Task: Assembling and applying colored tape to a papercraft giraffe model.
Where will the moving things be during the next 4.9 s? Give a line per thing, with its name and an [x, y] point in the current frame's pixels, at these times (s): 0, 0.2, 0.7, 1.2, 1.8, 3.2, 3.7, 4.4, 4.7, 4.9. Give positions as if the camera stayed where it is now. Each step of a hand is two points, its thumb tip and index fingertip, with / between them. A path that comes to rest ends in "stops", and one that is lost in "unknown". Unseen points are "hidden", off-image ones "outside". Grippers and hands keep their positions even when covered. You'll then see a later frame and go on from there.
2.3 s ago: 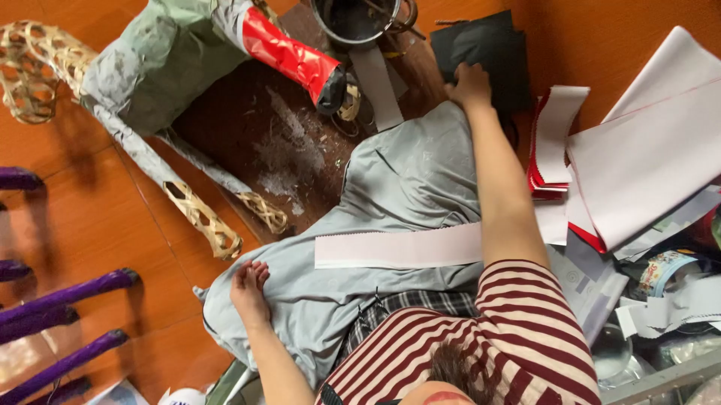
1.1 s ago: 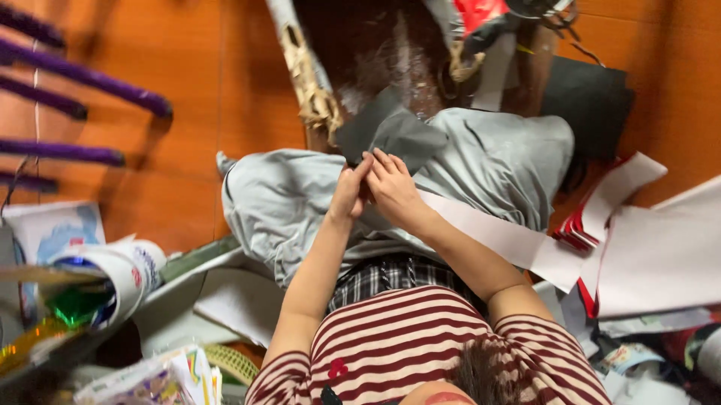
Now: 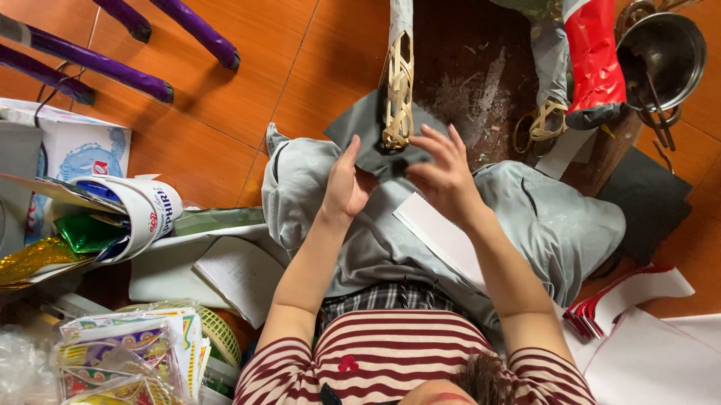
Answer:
papercraft giraffe model: [496, 17] [496, 17] [496, 17] [464, 9] [464, 14] outside outside outside outside outside
black paper sheet: [377, 135] [382, 122] [378, 119] [395, 131] [398, 122] [395, 139] [396, 136] [430, 127] [413, 125] [410, 130]
red paper strip with white back: [445, 239] [445, 239] [445, 239] [445, 239] [445, 239] [445, 239] [445, 239] [474, 266] [482, 278] [481, 279]
left hand: [354, 136]/[380, 130] [380, 150]/[373, 126] [388, 124]/[379, 116] [398, 104]/[382, 83] [401, 110]/[388, 85] [375, 103]/[383, 93] [366, 92]/[375, 93] [383, 80]/[402, 96] [370, 121]/[382, 128] [416, 223]/[418, 203]
right hand: [409, 176]/[410, 169] [424, 106]/[427, 110] [401, 98]/[410, 102] [394, 89]/[394, 102] [399, 128]/[402, 125] [660, 235]/[658, 234] [598, 283]/[597, 279] [422, 208]/[427, 197] [424, 218]/[435, 203] [434, 236]/[446, 213]

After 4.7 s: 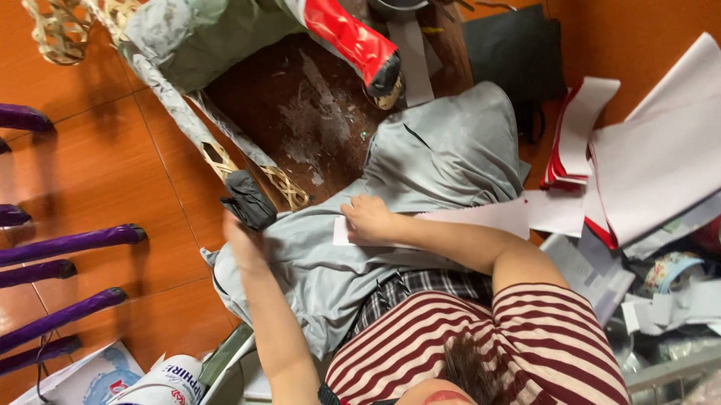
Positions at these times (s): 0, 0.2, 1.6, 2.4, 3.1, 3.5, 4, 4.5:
red paper strip with white back: [462, 220] [464, 221] [514, 34] outside [345, 94] [348, 92] [351, 88] [352, 86]
left hand: [238, 211]/[254, 205] [353, 241]/[341, 225] [337, 260]/[338, 231] [288, 241]/[287, 228] [214, 235]/[240, 214] [234, 214]/[238, 207] [243, 209]/[249, 207] [245, 210]/[240, 200]
right hand: [350, 236]/[349, 216] [371, 242]/[364, 216] outside outside [253, 213]/[221, 212] [286, 199]/[294, 211] [270, 181]/[269, 174] [266, 184]/[264, 181]

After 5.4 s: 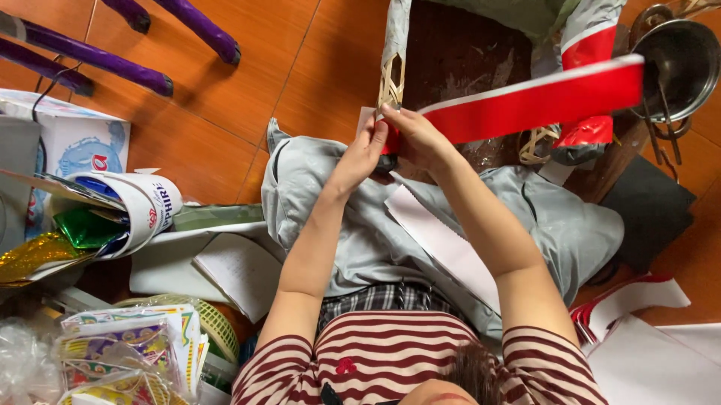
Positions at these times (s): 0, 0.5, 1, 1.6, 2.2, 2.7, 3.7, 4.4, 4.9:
papercraft giraffe model: [507, 13] outside outside outside outside [471, 2] [495, 7] [498, 14] [503, 20]
red paper strip with white back: [513, 107] [392, 150] [372, 111] [410, 110] [419, 122] [387, 140] [421, 101] [388, 127] [424, 83]
left hand: [389, 124]/[390, 114] [375, 137]/[323, 100] [447, 104]/[460, 54] [401, 133]/[383, 117] [399, 140]/[383, 126] [409, 161]/[360, 109] [413, 116]/[380, 86] [415, 138]/[374, 86] [422, 80]/[395, 26]
right hand: [388, 107]/[377, 123] [384, 130]/[382, 121] [388, 125]/[389, 109] [439, 100]/[435, 96] [395, 116]/[382, 124] [381, 115]/[374, 117] [420, 115]/[416, 130] [395, 75]/[384, 87] [420, 89]/[415, 93]

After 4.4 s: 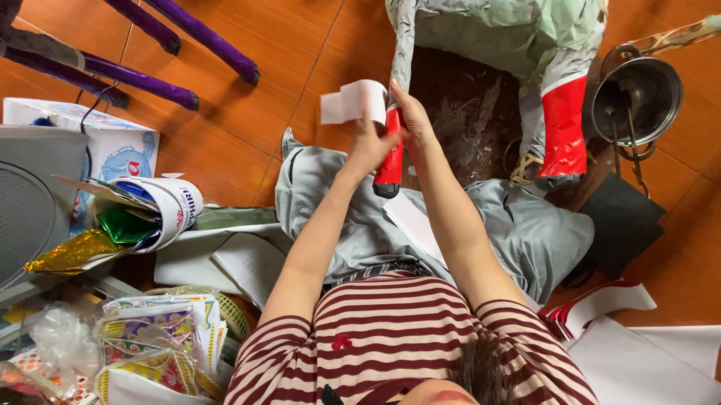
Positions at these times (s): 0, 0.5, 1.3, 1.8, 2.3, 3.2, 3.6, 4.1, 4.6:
papercraft giraffe model: [496, 25] [500, 31] [507, 18] [519, 22] [514, 14] [492, 9] outside [509, 26] [516, 13]
red paper strip with white back: [385, 129] [422, 88] [394, 126] [397, 161] [399, 117] [381, 145] [385, 146] [397, 147] [402, 119]
glue brush: [631, 129] [631, 129] [631, 129] [631, 129] [631, 129] [631, 129] [659, 140] [681, 149] [526, 90]
left hand: [411, 141]/[373, 88] [420, 85]/[396, 31] [420, 120]/[386, 70] [438, 41]/outside [423, 79]/[395, 53] [389, 29]/outside [419, 62]/[409, 16] [423, 73]/[422, 51] [406, 46]/[410, 28]
right hand: [394, 79]/[383, 91] [418, 93]/[413, 97] [401, 64]/[394, 72] [403, 91]/[417, 81] [429, 90]/[422, 99] [389, 72]/[395, 50] [664, 95]/[673, 86] [640, 170]/[642, 163] [521, 137]/[519, 126]

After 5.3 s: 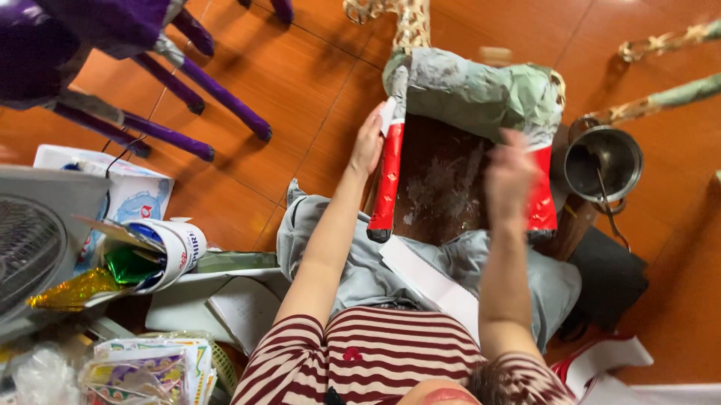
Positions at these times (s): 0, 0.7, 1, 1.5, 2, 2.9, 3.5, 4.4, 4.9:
papercraft giraffe model: [473, 92] [427, 99] [427, 98] [425, 83] [424, 80] [427, 76] [432, 69] outside [368, 41]
red paper strip with white back: [389, 174] [379, 169] [379, 174] [382, 167] [386, 160] [394, 162] [411, 126] stops
left hand: [379, 114]/[388, 101] [356, 107]/[380, 110] [342, 110]/[361, 98] [385, 145]/[368, 120] [384, 139]/[361, 119] [395, 137]/[378, 122] [359, 159]/[343, 153] [445, 104]/[457, 85] [371, 113]/[389, 121]
right hand: [505, 154]/[503, 130] [378, 121]/[386, 124] [368, 116]/[377, 121] [385, 105]/[378, 108] [388, 101]/[378, 104] [388, 76]/[378, 101] [404, 156]/[374, 165] [510, 193]/[511, 185] [583, 255]/[586, 259]

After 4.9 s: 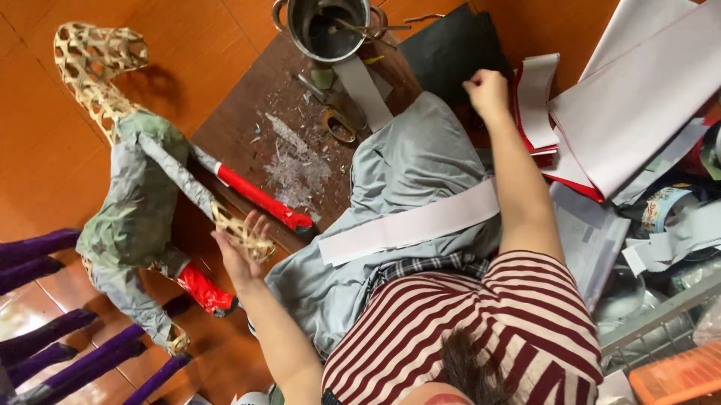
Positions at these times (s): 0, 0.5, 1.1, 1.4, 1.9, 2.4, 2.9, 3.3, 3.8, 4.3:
papercraft giraffe model: [137, 197] [132, 215] stops
black paper sheet: [453, 54] [474, 60] [341, 150] [332, 164] [315, 179] [309, 192] [309, 185] [287, 209] [273, 214] [249, 223]
black paper sheet: hidden hidden hidden [304, 170] [363, 106] [449, 52] [412, 70] stops
left hand: [212, 234]/[231, 213] [266, 255]/[275, 248] [341, 196]/[335, 184] [330, 196]/[332, 195] [307, 202]/[305, 204] [292, 219]/[284, 200] [293, 224]/[285, 213] [275, 231]/[268, 220] [265, 230]/[275, 218] [261, 226]/[259, 215]
right hand: [464, 78]/[470, 77] [458, 83]/[462, 82] [337, 196]/[336, 190] [337, 189]/[340, 186] [402, 116]/[403, 110] [466, 63]/[495, 29] [319, 182]/[308, 178] [309, 196]/[305, 194] [308, 230]/[263, 209] [249, 208]/[257, 201]

